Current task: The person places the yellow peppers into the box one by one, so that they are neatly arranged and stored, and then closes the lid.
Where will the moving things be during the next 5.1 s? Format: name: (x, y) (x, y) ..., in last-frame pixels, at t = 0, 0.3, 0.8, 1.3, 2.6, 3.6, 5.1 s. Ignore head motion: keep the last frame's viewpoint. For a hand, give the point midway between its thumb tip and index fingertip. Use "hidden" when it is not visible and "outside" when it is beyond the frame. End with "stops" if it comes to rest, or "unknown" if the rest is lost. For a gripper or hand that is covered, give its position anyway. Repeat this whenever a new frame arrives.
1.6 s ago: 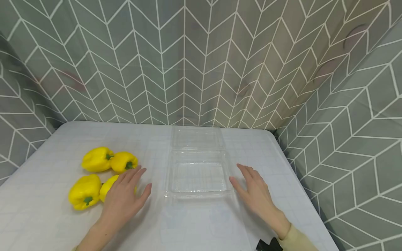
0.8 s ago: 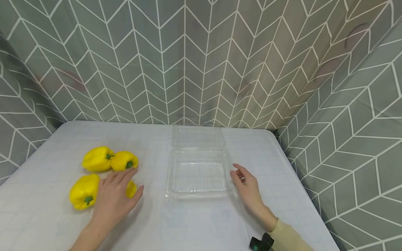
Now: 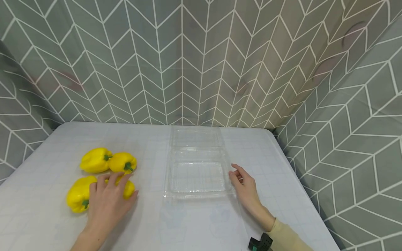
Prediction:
yellow bell pepper: (116, 189) (116, 189) (117, 189) (122, 189) (132, 189) (137, 187) (152, 167)
left hand: (129, 187) (129, 190) (128, 192) (132, 189) (137, 191) (139, 188) (152, 165)

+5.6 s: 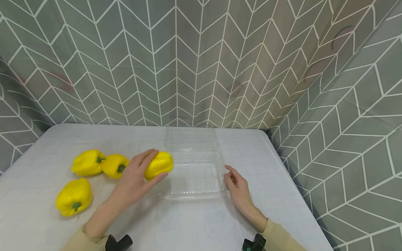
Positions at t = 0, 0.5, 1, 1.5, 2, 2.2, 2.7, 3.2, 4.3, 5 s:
yellow bell pepper: (158, 165) (167, 164) (176, 164) (180, 165) stops
left hand: (159, 164) (168, 163) (178, 163) (183, 164) (183, 167) (183, 168) (182, 169) (180, 168) (178, 166) (178, 164)

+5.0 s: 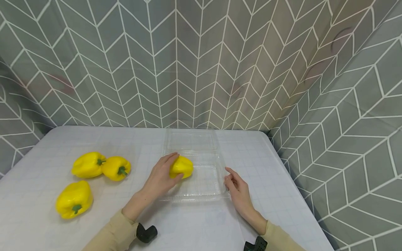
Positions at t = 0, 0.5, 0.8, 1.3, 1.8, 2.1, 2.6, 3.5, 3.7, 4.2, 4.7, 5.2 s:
left hand: (179, 166) (173, 161) (162, 159) (140, 161) (128, 160) (118, 162) (113, 165) (115, 165) stops

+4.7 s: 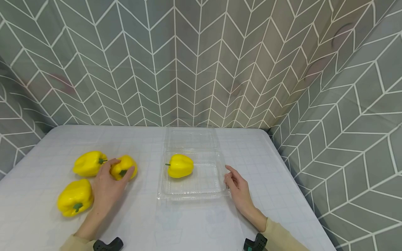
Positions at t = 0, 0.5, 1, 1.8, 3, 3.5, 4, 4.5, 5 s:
yellow bell pepper: (124, 168) (124, 168) (125, 169) (126, 168) (130, 167) (137, 163) (141, 159) (149, 156) (158, 155)
left hand: (121, 165) (118, 164) (119, 165) (119, 166) (121, 165) (128, 160) (134, 158) (141, 154) (151, 154)

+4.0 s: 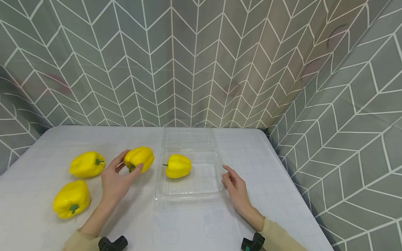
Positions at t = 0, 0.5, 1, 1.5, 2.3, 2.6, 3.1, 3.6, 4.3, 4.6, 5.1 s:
yellow bell pepper: (139, 160) (146, 156) (156, 155) (169, 157) (190, 164) (196, 166) (205, 170) (208, 174) (208, 174) (208, 173) (207, 167)
left hand: (131, 158) (138, 155) (148, 154) (162, 156) (185, 163) (192, 165) (202, 169) (206, 172) (206, 172) (205, 171) (203, 164)

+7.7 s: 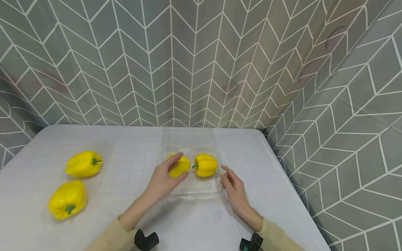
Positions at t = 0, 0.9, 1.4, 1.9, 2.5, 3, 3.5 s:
left hand: (184, 165) (156, 165) (138, 166) (113, 167) (83, 172) (62, 180) (56, 189)

